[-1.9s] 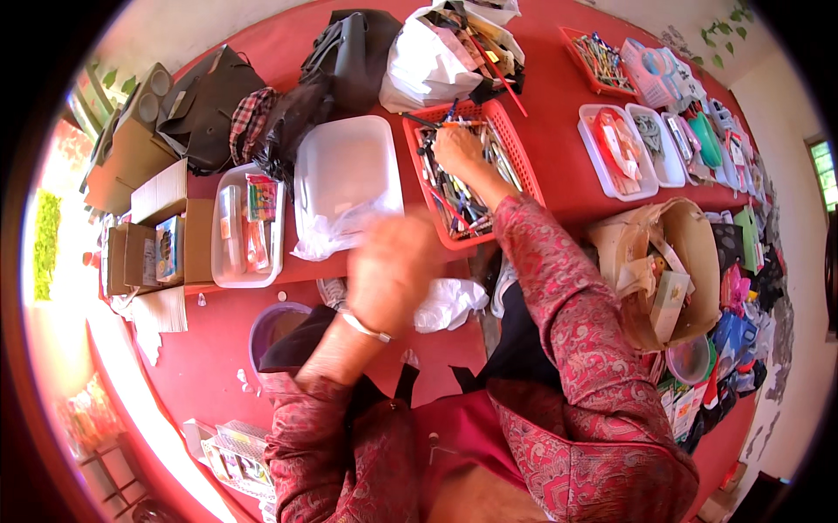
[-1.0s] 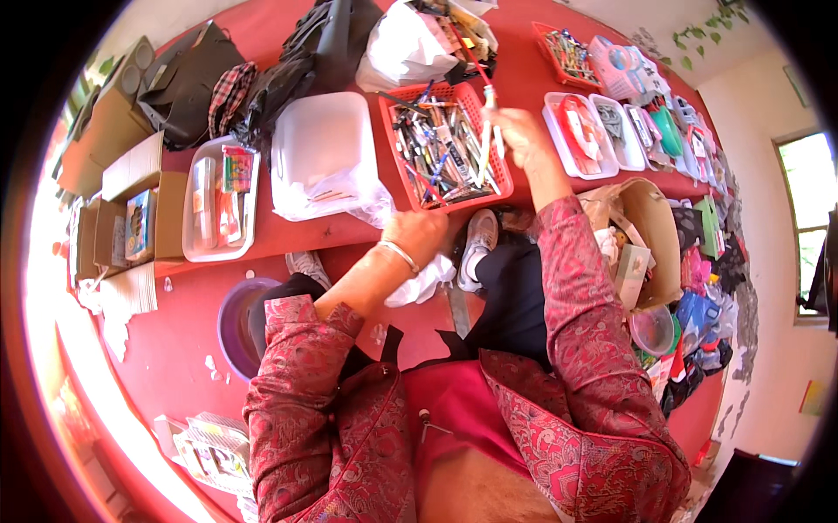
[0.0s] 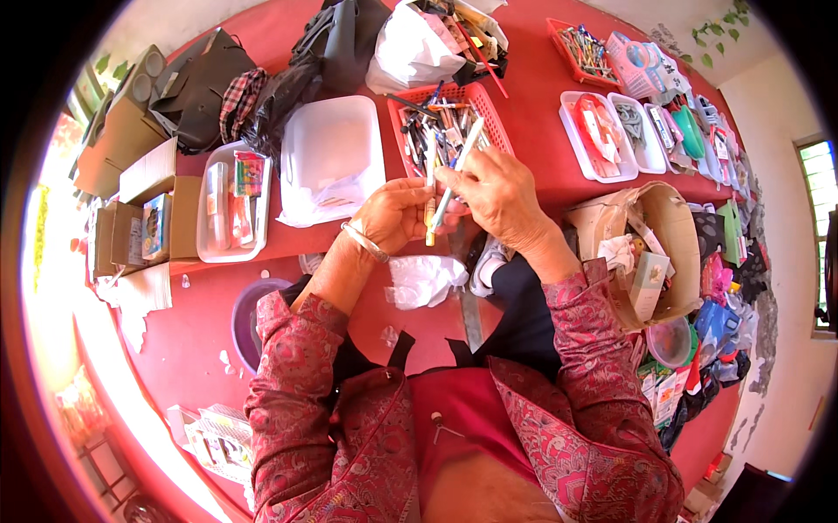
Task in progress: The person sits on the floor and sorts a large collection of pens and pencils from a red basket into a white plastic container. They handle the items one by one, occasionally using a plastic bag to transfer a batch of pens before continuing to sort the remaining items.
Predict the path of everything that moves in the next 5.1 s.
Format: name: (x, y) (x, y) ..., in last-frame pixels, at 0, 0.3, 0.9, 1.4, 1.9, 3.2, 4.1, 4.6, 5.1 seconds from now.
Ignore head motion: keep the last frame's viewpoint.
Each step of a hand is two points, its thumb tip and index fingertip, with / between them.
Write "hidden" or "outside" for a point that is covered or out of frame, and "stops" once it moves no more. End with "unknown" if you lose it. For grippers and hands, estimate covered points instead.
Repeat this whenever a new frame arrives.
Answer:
bunch of cream, black and white pens: (443, 183) (430, 202) (399, 192) (426, 196) (417, 207) (363, 176) (371, 168) (378, 156) (404, 181)
left hand: (428, 186)/(449, 190) (423, 186)/(442, 183) (404, 197)/(418, 185) (431, 214)/(445, 220) (428, 203)/(434, 211) (379, 168)/(384, 169) (378, 152)/(388, 144) (383, 146)/(398, 133) (409, 168)/(430, 169)
right hand: (459, 194)/(448, 176) (436, 198)/(426, 169) (408, 207)/(402, 176) (420, 175)/(410, 193) (422, 169)/(415, 188) (471, 124)/(460, 121) (440, 108)/(425, 110) (409, 166)/(411, 169) (438, 166)/(423, 153)

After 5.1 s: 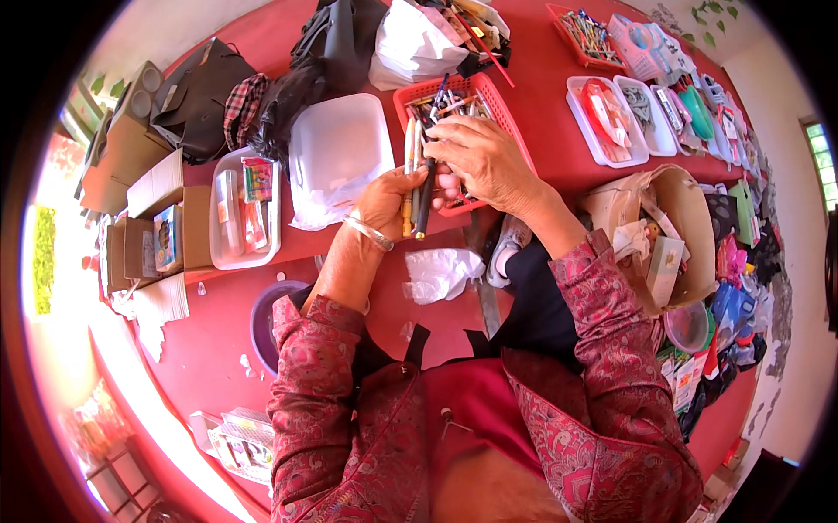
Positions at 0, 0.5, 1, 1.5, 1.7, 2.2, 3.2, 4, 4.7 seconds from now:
bunch of cream, black and white pens: (416, 178) (395, 158) (343, 157) (350, 160) (352, 164) (377, 166) (424, 168) (384, 162) (412, 162)
left hand: (420, 164)/(442, 163) (391, 146)/(411, 136) (348, 142)/(359, 141) (356, 147)/(368, 146) (358, 148)/(370, 149) (384, 150)/(394, 152) (438, 171)/(448, 167) (395, 155)/(405, 150) (421, 160)/(434, 153)
right hand: (450, 161)/(434, 149) (421, 177)/(430, 171) (488, 139)/(490, 144) (469, 175)/(471, 173) (489, 128)/(493, 134) (487, 102)/(484, 105) (416, 128)/(405, 144) (480, 102)/(480, 112) (413, 145)/(429, 157)

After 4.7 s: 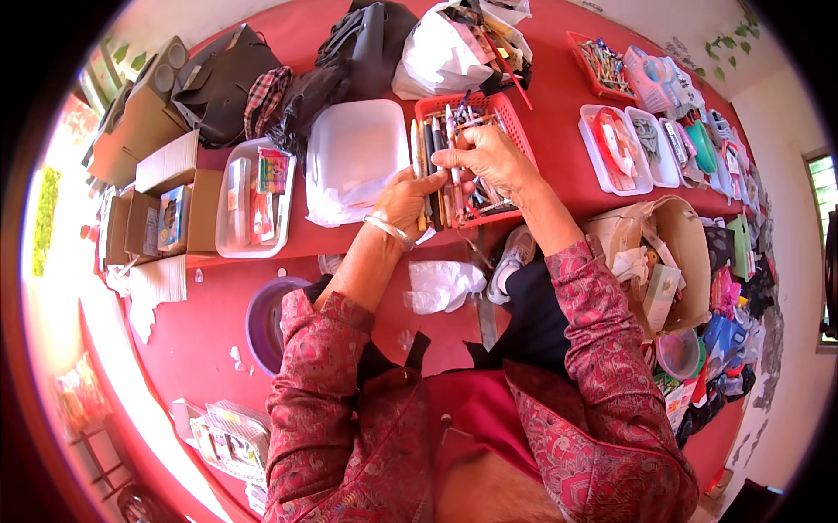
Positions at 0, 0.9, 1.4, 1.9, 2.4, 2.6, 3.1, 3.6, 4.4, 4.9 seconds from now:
bunch of cream, black and white pens: (435, 170) (388, 146) (372, 151) (371, 149) (377, 147) (379, 146) (404, 157) (443, 183) (475, 156) (486, 121)
left hand: (444, 169)/(456, 164) (396, 139)/(406, 123) (381, 135)/(392, 129) (381, 136)/(386, 127) (389, 138)/(388, 130) (393, 140)/(397, 128) (425, 162)/(427, 139) (456, 183)/(466, 177) (467, 228)/(461, 222) (306, 205)/(288, 198)
right hand: (438, 154)/(451, 167) (429, 182)/(423, 182) (433, 207)/(432, 213) (442, 212)/(442, 220) (452, 214)/(452, 208) (453, 191)/(455, 190) (429, 188)/(442, 205) (434, 149)/(434, 171) (463, 138)/(462, 152) (491, 79)/(490, 108)

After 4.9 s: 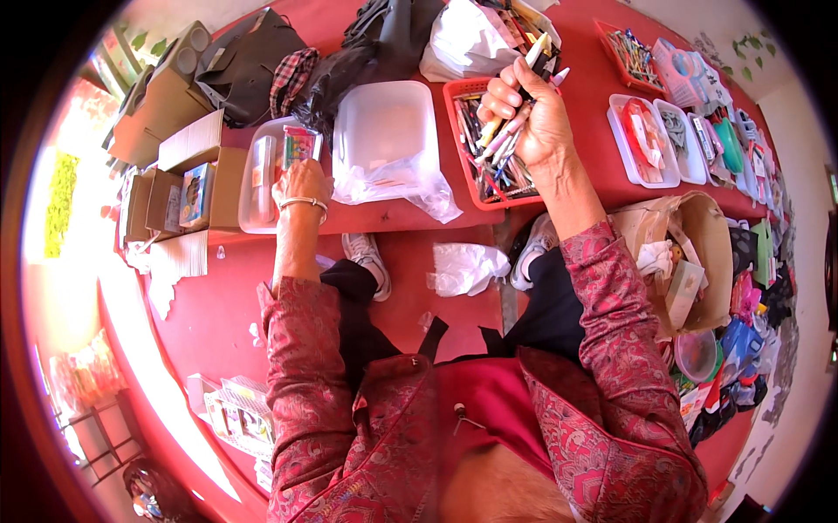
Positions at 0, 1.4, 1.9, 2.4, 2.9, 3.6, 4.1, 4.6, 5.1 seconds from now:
bunch of cream, black and white pens: (519, 101) (432, 106) (369, 142) (371, 118) (376, 170) (391, 174) stops
thin translucent plastic bag: (397, 184) (383, 180) (383, 168) (383, 173) (381, 164) (391, 165) (394, 169) (400, 173) (400, 173)
left hand: (334, 180)/(315, 173) (355, 171)/(354, 149) (346, 178)/(331, 124) (345, 177)/(320, 126) (340, 178)/(316, 125) (336, 178)/(327, 117) (343, 184)/(340, 156) (387, 161)/(385, 131) (476, 265)/(477, 254)
right hand: (524, 60)/(523, 88) (412, 86)/(414, 99) (351, 145)/(359, 142) (346, 117)/(356, 124) (381, 172)/(387, 166) (413, 169)/(410, 167) (408, 191)/(415, 189) (501, 163)/(502, 165) (485, 178)/(502, 177)

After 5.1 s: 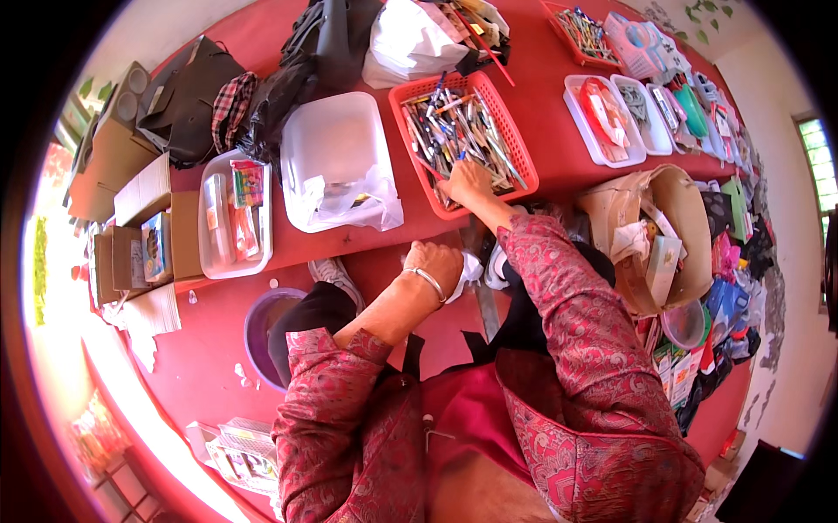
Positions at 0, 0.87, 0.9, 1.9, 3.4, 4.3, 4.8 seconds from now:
bunch of blue, red and patterned pens: hidden hidden hidden (499, 129) (474, 139) (453, 173) (420, 166)
left hand: (446, 279)/(445, 268) (429, 271)/(430, 263) (430, 271)/(430, 263) (418, 221)/(422, 209) (421, 164)/(423, 164) (467, 198)/(478, 198) (443, 184)/(459, 167)
right hand: (443, 183)/(460, 179) (481, 156)/(482, 153) (479, 166)/(478, 164) (491, 132)/(489, 136) (470, 107)/(467, 113) (440, 144)/(437, 154) (512, 108)/(511, 107)

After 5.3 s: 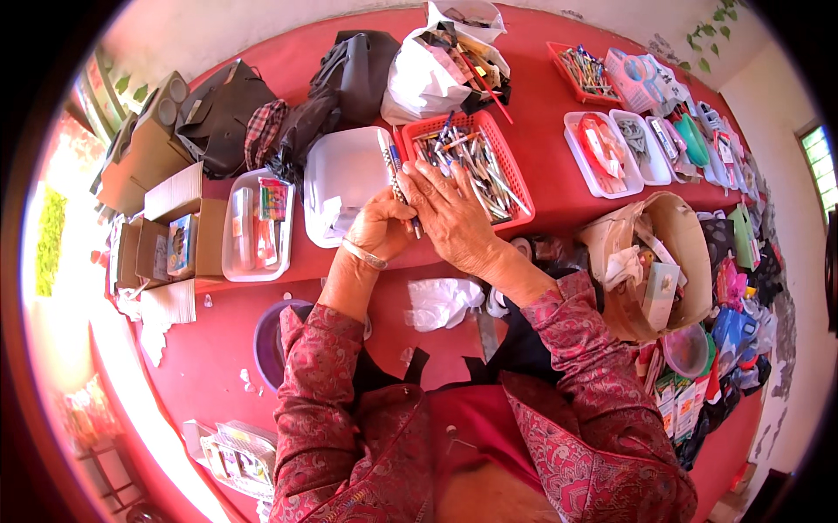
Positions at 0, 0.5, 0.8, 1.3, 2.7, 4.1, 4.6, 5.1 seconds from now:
bunch of blue, red and patterned pens: (401, 186) (413, 193) (425, 186) (474, 172) (442, 198) (399, 195) (422, 201) (417, 199)
pair of white and pale pink pens: hidden hidden hidden hidden hidden (464, 166) (450, 193) (461, 176)
left hand: (408, 211)/(425, 181) (431, 206)/(436, 201) (441, 214)/(455, 203) (427, 194)/(462, 207) (447, 217)/(447, 231) (414, 190)/(427, 187) (437, 204)/(451, 206) (435, 200)/(447, 188)
right hand: (424, 212)/(409, 175) (445, 218)/(419, 186) (468, 173)/(450, 162) (484, 142)/(468, 156) (475, 143)/(458, 157) (454, 161)/(459, 171) (433, 192)/(443, 198) (451, 159)/(456, 179)

